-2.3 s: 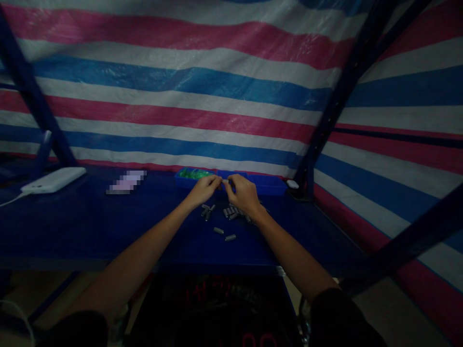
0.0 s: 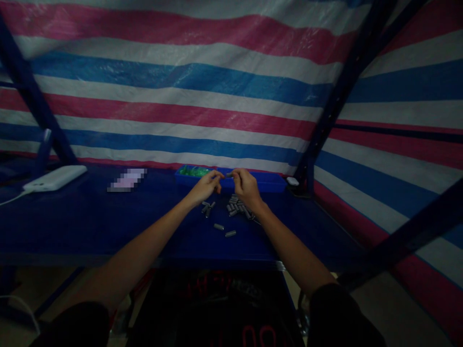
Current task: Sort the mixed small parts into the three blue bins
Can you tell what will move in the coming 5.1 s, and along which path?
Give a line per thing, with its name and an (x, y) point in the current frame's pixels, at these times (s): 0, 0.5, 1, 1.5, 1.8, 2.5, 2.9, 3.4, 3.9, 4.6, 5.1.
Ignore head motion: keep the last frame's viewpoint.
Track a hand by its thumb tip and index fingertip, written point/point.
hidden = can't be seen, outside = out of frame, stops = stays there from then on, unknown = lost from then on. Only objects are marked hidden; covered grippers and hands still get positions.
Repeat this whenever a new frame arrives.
small grey cylinder: hidden hidden (221, 185) (223, 181) (240, 166) (232, 179) hidden hidden hidden hidden hidden
small grey cylinder: hidden hidden hidden hidden hidden hidden hidden hidden hidden (211, 192) (227, 175)
left hand: (222, 179)/(226, 180) (225, 211)/(227, 208) (222, 183)/(222, 187) (221, 183)/(223, 182) (219, 204)/(216, 201) (219, 200)/(218, 199) (217, 182)/(218, 187) (218, 181)/(217, 188) (220, 179)/(220, 185) (211, 193)/(209, 196) (212, 194)/(207, 199)
right hand: (235, 174)/(231, 175) (232, 183)/(232, 180) (223, 189)/(220, 184) (224, 183)/(225, 187) (242, 169)/(241, 168) (233, 181)/(233, 177) (223, 188)/(220, 184) (224, 185)/(221, 184) (223, 184)/(223, 180) (225, 188)/(226, 179) (229, 177)/(229, 178)

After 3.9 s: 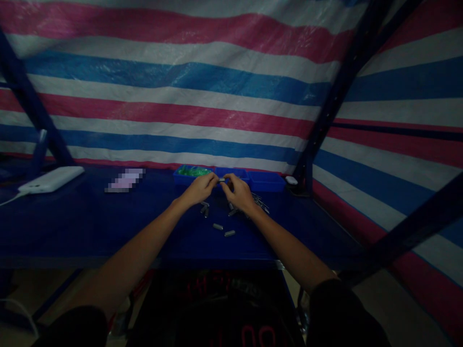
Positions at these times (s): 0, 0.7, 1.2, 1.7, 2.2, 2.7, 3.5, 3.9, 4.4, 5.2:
small grey cylinder: hidden (210, 192) (225, 175) hidden hidden hidden hidden hidden hidden hidden
small grey cylinder: hidden (204, 208) (204, 208) (201, 200) (217, 183) (220, 181) (255, 157) hidden hidden hidden
small grey cylinder: hidden (207, 212) (207, 212) (207, 212) (207, 212) (207, 212) (209, 206) (216, 190) (223, 183) (247, 159)
left hand: (219, 179)/(219, 185) (210, 193)/(208, 196) (211, 194)/(206, 199) (202, 202)/(204, 201) (215, 183)/(217, 180) (219, 182)/(219, 182) (208, 209)/(207, 207) (217, 190)/(215, 197) (220, 190)/(224, 182) (234, 215)/(230, 211)
right hand: (222, 183)/(222, 180) (224, 187)/(225, 179) (228, 176)/(228, 177) (246, 175)/(247, 173) (221, 188)/(221, 181) (222, 183)/(222, 184) (253, 162)/(254, 162) (218, 195)/(215, 187) (223, 183)/(222, 191) (246, 165)/(247, 160)

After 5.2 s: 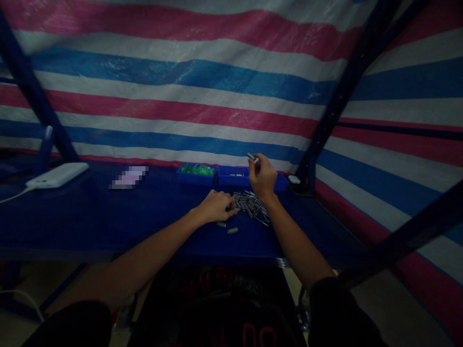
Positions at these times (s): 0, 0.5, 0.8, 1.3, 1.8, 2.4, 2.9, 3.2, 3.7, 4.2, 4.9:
small grey cylinder: hidden (225, 188) (226, 182) (239, 167) hidden hidden hidden hidden hidden hidden hidden
small grey cylinder: hidden hidden hidden hidden (226, 189) (224, 182) (247, 159) hidden hidden hidden hidden
small grey cylinder: hidden hidden hidden hidden hidden hidden hidden (227, 197) (224, 184) (227, 183) hidden
left hand: (237, 213)/(233, 210) (222, 183)/(221, 193) (224, 186)/(226, 183) (226, 193)/(232, 191) (225, 191)/(226, 191) (224, 182)/(225, 185) (230, 200)/(234, 195) (227, 194)/(226, 196) (223, 179)/(223, 191) (224, 183)/(225, 191) (230, 195)/(231, 195)
right hand: (249, 164)/(250, 158) (226, 192)/(225, 189) (227, 182)/(229, 191) (240, 170)/(240, 169) (232, 187)/(231, 180) (226, 185)/(228, 187) (249, 164)/(252, 160) (236, 186)/(236, 182) (227, 184)/(229, 188) (228, 185)/(226, 184) (240, 190)/(238, 186)

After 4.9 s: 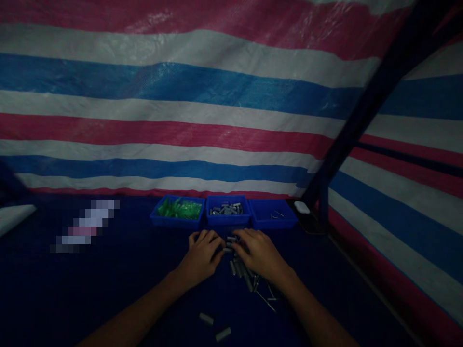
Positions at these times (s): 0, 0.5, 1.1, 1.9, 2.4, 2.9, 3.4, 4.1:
small grey cylinder: (227, 250) (230, 238) hidden hidden hidden hidden hidden hidden
small grey cylinder: hidden hidden (227, 245) (255, 228) hidden hidden hidden hidden
left hand: (222, 251)/(224, 249) (220, 245)/(226, 242) (222, 244)/(224, 249) (229, 246)/(233, 238) (221, 233)/(224, 233) (216, 238)/(211, 233) (210, 234)/(210, 230) (230, 249)/(232, 242)
right hand: (235, 246)/(232, 237) (236, 237)/(232, 238) (228, 250)/(228, 238) (256, 225)/(256, 229) (237, 225)/(235, 215) (233, 245)/(229, 241) (230, 248)/(227, 241) (250, 227)/(245, 228)

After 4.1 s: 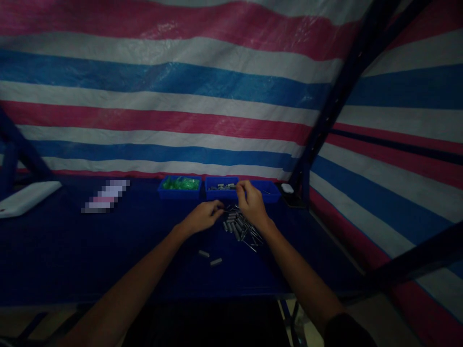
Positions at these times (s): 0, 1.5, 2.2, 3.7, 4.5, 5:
left hand: (222, 209)/(224, 206) (224, 222)/(231, 221) (214, 204)/(215, 210) (214, 202)/(214, 209) (224, 220)/(224, 220) (215, 198)/(215, 192)
right hand: (236, 186)/(233, 190) (240, 180)/(242, 177) (218, 209)/(217, 202) (218, 207)/(216, 200) (236, 186)/(237, 180) (220, 207)/(220, 208)

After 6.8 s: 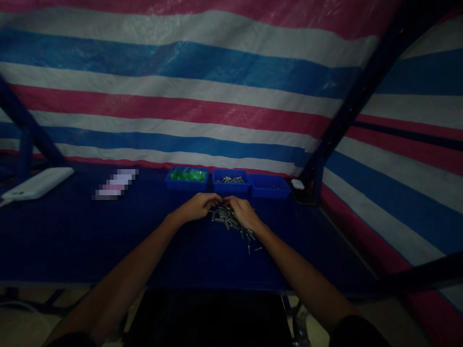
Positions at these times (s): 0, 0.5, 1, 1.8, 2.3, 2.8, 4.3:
thin metal screw: hidden (215, 206) (226, 197) hidden hidden hidden hidden
thin metal screw: hidden hidden hidden (225, 199) (256, 180) hidden hidden
left hand: (212, 206)/(222, 204) (208, 202)/(207, 206) (217, 197)/(216, 203) (218, 198)/(218, 202) (216, 202)/(220, 196) (215, 199)/(214, 203) (218, 208)/(222, 206)
right hand: (229, 198)/(220, 204) (226, 205)/(222, 206) (234, 199)/(233, 203) (233, 201)/(232, 195) (257, 184)/(257, 185) (231, 203)/(230, 198) (266, 184)/(269, 178)

